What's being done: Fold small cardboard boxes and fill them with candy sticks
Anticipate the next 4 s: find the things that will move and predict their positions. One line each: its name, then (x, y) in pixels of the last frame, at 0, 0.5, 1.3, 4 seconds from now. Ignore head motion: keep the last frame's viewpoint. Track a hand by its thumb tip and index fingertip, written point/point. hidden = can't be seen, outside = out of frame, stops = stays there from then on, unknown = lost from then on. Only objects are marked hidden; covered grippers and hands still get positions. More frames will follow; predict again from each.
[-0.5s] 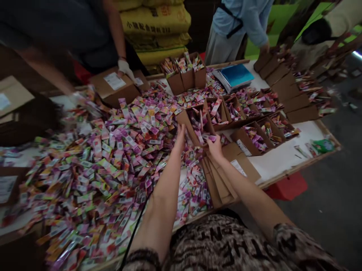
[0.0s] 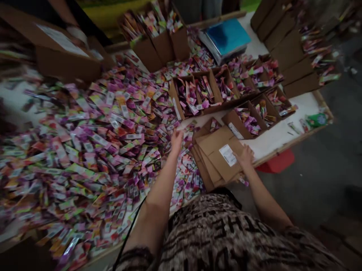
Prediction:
small brown cardboard box with white label: (223, 152) (226, 157) (161, 210) (148, 194)
left hand: (185, 130)/(185, 131) (192, 156)/(186, 147) (144, 223)/(133, 212) (143, 209)/(141, 204)
right hand: (233, 153)/(242, 146) (250, 167)/(253, 164) (165, 207)/(167, 194) (156, 148)/(158, 145)

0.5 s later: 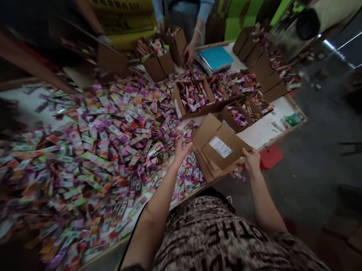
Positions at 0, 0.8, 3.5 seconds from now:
small brown cardboard box with white label: (221, 145) (164, 195) (150, 188)
left hand: (191, 143)/(185, 138) (149, 206)/(138, 196) (145, 200)/(142, 197)
right hand: (240, 148)/(243, 147) (168, 190)/(170, 179) (158, 143)/(159, 140)

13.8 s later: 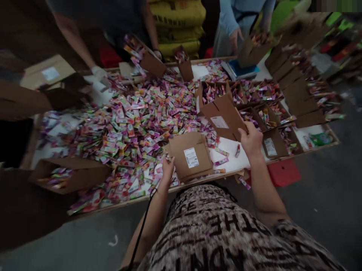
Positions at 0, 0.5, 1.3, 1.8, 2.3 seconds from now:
small brown cardboard box with white label: (224, 118) (181, 160) (187, 160) (199, 163) (204, 164)
stack of flat cardboard box blanks: (190, 159) (175, 158) stops
right hand: (238, 130)/(240, 125) (204, 151)/(209, 147) (201, 152)/(204, 142) (210, 157)/(209, 153) (210, 164)/(210, 162)

